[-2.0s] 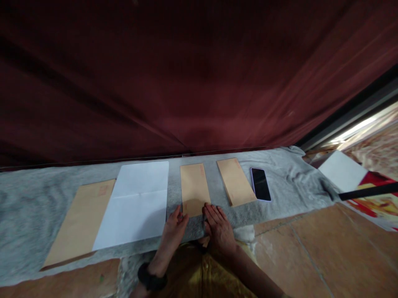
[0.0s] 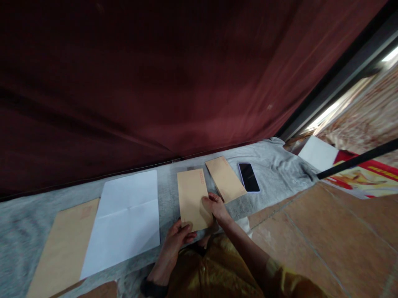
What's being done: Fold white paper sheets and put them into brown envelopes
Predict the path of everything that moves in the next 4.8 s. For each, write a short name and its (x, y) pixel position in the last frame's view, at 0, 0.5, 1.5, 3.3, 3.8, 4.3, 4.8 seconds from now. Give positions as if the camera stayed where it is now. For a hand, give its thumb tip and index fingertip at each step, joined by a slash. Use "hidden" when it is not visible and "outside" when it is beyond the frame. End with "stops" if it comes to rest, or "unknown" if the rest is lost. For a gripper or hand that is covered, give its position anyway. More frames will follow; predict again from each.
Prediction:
brown envelope: (194, 199) (193, 194) (226, 177) stops
left hand: (196, 223)/(192, 222) (200, 223)/(195, 218) (231, 193)/(225, 192) unknown
right hand: (203, 197)/(204, 201) (210, 212)/(212, 218) (250, 196)/(247, 191) (247, 197)/(244, 192) (247, 198)/(244, 193) (248, 203)/(248, 194) (197, 224)/(193, 221)

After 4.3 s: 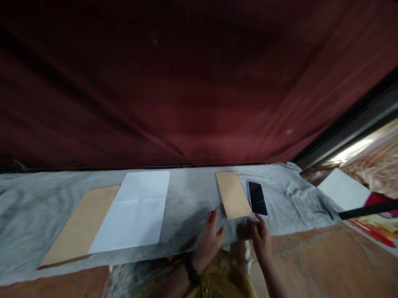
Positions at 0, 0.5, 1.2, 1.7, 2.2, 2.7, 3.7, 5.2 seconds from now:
creased white paper sheet: (136, 208) (136, 208) (135, 207) (140, 210) (187, 210) (190, 212) (190, 214) (189, 203)
right hand: (253, 223)/(254, 215) (197, 231)/(194, 227) (159, 229)/(159, 222) (166, 213)/(167, 211) unknown

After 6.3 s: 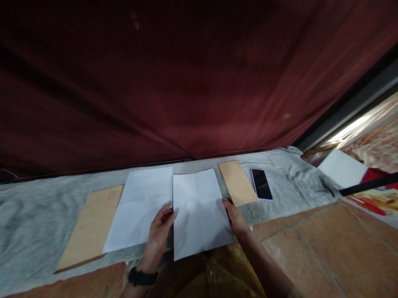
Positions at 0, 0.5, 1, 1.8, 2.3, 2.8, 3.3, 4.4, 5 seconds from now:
creased white paper sheet: (200, 209) (194, 210) (151, 206) (142, 206) stops
creased white paper sheet: hidden hidden (202, 216) (202, 211) (205, 216) (205, 210) (202, 176) (202, 202) (199, 201)
left hand: (176, 213)/(172, 206) (175, 214)/(171, 212) (134, 211)/(127, 213) (138, 212)/(136, 206) (184, 217)/(179, 205) (186, 213)/(181, 219) (174, 201)/(172, 199) (183, 219)/(183, 220) (184, 220)/(177, 209)
right hand: (223, 200)/(217, 205) (217, 201)/(212, 205) (222, 205)/(222, 208) (218, 205)/(219, 205) (223, 208)/(222, 210) (224, 205)/(224, 204) (232, 193)/(231, 189) (225, 207)/(226, 195) (210, 221)/(206, 207)

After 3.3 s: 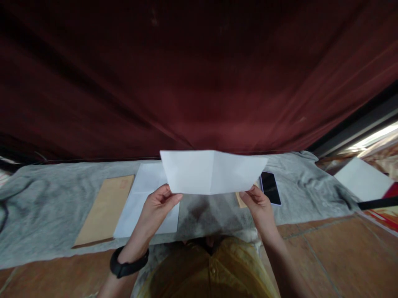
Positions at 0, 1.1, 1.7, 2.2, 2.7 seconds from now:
creased white paper sheet: (211, 173) (208, 199) (205, 198) (207, 200) (214, 188)
left hand: (183, 195)/(181, 193) (189, 213)/(188, 214) (189, 214)/(183, 203) (197, 215)/(197, 210) (194, 205)/(192, 199)
right hand: (241, 194)/(239, 189) (231, 206)/(232, 194) (215, 218)/(212, 204) (209, 222)/(209, 202) unknown

